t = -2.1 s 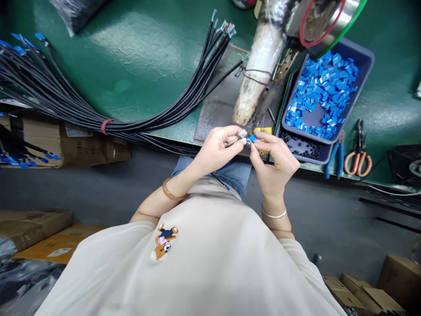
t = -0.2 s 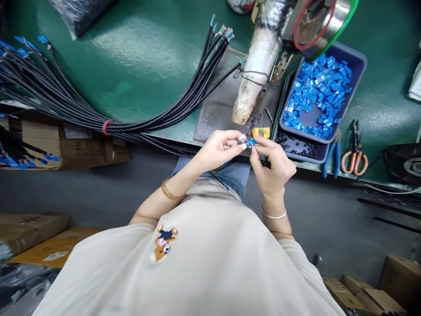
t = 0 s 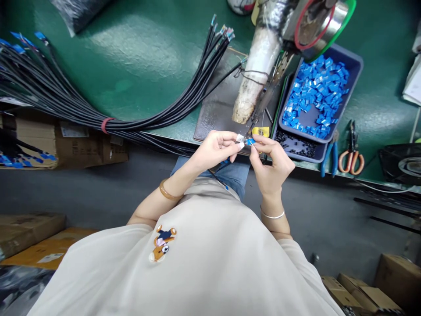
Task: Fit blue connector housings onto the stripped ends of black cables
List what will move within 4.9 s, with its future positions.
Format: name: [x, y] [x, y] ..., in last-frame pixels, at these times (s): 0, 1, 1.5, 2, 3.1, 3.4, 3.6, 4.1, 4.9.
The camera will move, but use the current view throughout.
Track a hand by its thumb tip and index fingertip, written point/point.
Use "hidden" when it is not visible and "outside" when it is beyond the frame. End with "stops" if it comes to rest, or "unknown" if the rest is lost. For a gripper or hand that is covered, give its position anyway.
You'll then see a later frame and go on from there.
black cable: [229, 145] [230, 142] [224, 170] [199, 155] hidden hidden hidden hidden hidden
black cable: [222, 81] [222, 81] [222, 81] [187, 71] [221, 150] [225, 152] [225, 151] [231, 157] [224, 180]
blue connector housing: [250, 142] [249, 141] [237, 153] [225, 163] hidden hidden hidden hidden hidden
thin silver solder wire: hidden hidden [277, 148] [346, 153] [272, 128] hidden hidden hidden [279, 136]
left hand: [250, 146]/[246, 150] [246, 141]/[242, 146] [238, 177]/[238, 176] [189, 103]/[186, 111] [242, 153]/[238, 151] [245, 155]/[238, 157] [245, 156]/[239, 157] [244, 157]/[244, 158] [229, 192]/[229, 194]
right hand: [254, 149]/[253, 152] [250, 150]/[249, 153] [297, 146]/[298, 148] [385, 192]/[347, 177] [290, 151]/[291, 149] [244, 155]/[244, 154] [242, 156]/[244, 155] [249, 154]/[249, 154] [307, 156]/[303, 153]

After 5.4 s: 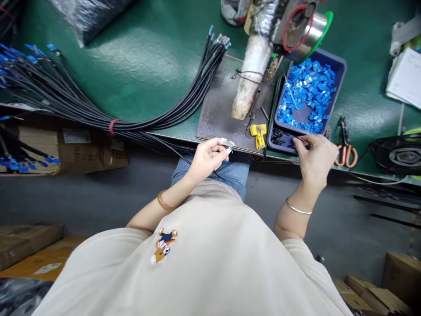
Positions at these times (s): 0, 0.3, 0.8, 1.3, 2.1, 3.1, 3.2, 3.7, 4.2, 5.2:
black cable: [219, 153] [217, 152] [224, 149] [226, 147] [230, 154] [233, 150] [232, 148] [231, 153] [233, 161] [239, 174]
thin silver solder wire: [291, 97] [293, 97] [259, 130] hidden hidden [253, 128] [252, 128] [248, 135] [247, 137] [285, 115]
left hand: [232, 151]/[230, 148] [235, 154]/[232, 151] [241, 149]/[237, 149] [244, 147]/[240, 150] [241, 153]/[239, 156] [249, 151]/[244, 152] [248, 151]/[242, 152] [248, 156]/[238, 156] [243, 171]/[239, 170] [239, 181]/[240, 184]
right hand: [295, 140]/[295, 140] [296, 140]/[294, 140] [264, 148]/[267, 144] [248, 146]/[245, 145] [247, 149]/[243, 150] [257, 146]/[255, 145] [257, 147]/[255, 147] [244, 152]/[243, 153] [242, 166]/[244, 165] [290, 157]/[293, 159]

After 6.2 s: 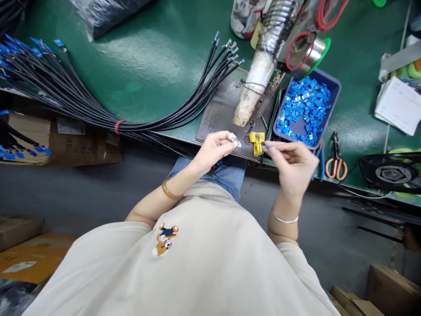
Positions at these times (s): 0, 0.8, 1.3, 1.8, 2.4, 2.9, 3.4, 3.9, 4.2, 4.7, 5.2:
black cable: [224, 145] [229, 143] [230, 139] [231, 137] [231, 137] [230, 137] [231, 139] [231, 139] [231, 139] [231, 143] [229, 143]
blue connector housing: [267, 147] [246, 142] [249, 139] [250, 136] [247, 139] [246, 139] [247, 139] [248, 139] [247, 139] [247, 143] [244, 146]
left hand: [239, 145]/[234, 146] [247, 147]/[239, 150] [246, 143]/[242, 145] [244, 140]/[243, 142] [244, 142]/[241, 143] [242, 142]/[239, 145] [243, 141]/[239, 144] [242, 142]/[239, 145] [243, 142]/[240, 143] [242, 145]/[239, 148] [240, 148]/[238, 151]
right hand: [272, 147]/[275, 148] [250, 151]/[249, 154] [251, 149]/[249, 153] [250, 148]/[249, 152] [250, 147]/[249, 151] [249, 149]/[249, 153] [249, 147]/[248, 150] [249, 147]/[248, 149] [249, 148]/[249, 152] [250, 148]/[248, 148] [249, 149]/[246, 151]

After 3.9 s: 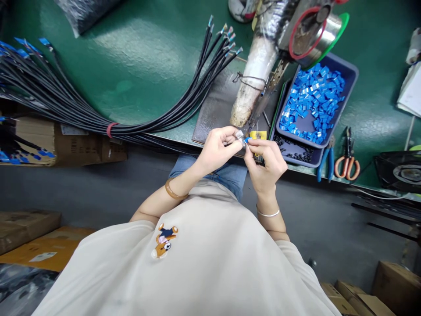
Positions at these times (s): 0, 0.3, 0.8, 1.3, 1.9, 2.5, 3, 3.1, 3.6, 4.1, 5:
black cable: [228, 140] [229, 140] [228, 145] [227, 145] [229, 140] [229, 143] [228, 143] [228, 145] [237, 165] [219, 162] [223, 161]
blue connector housing: [247, 140] [246, 140] [245, 145] [242, 148] [247, 141] [246, 144] [246, 143] [245, 145] [256, 169] hidden hidden
left hand: [240, 143]/[237, 147] [241, 143]/[238, 145] [241, 147]/[237, 150] [238, 151]/[236, 153] [240, 143]/[239, 146] [240, 146]/[238, 149] [239, 146]/[237, 148] [239, 146]/[236, 150] [243, 167]/[244, 167] [236, 165]/[232, 166] [240, 163]/[236, 165]
right hand: [249, 149]/[247, 152] [249, 150]/[248, 155] [250, 150]/[247, 150] [248, 151]/[245, 154] [249, 147]/[248, 150] [249, 151]/[248, 154] [246, 149]/[245, 153] [245, 150]/[244, 155] [305, 166]/[306, 168] [244, 154]/[245, 159] [245, 161]/[242, 159]

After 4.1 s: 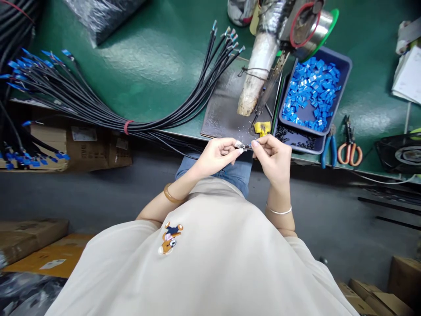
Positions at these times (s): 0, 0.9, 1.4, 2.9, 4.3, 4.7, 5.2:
black cable: [228, 151] [232, 150] [233, 150] [231, 144] [237, 130] stops
blue connector housing: hidden hidden hidden [251, 140] [256, 127] stops
left hand: [245, 152]/[241, 155] [249, 150]/[244, 153] [247, 150]/[243, 153] [248, 141]/[243, 147] [257, 127]/[247, 135] [257, 128]/[250, 135] [254, 131]/[248, 136]
right hand: [252, 142]/[252, 148] [253, 149]/[250, 147] [253, 149]/[249, 148] [263, 147]/[265, 142] [256, 139]/[257, 142] stops

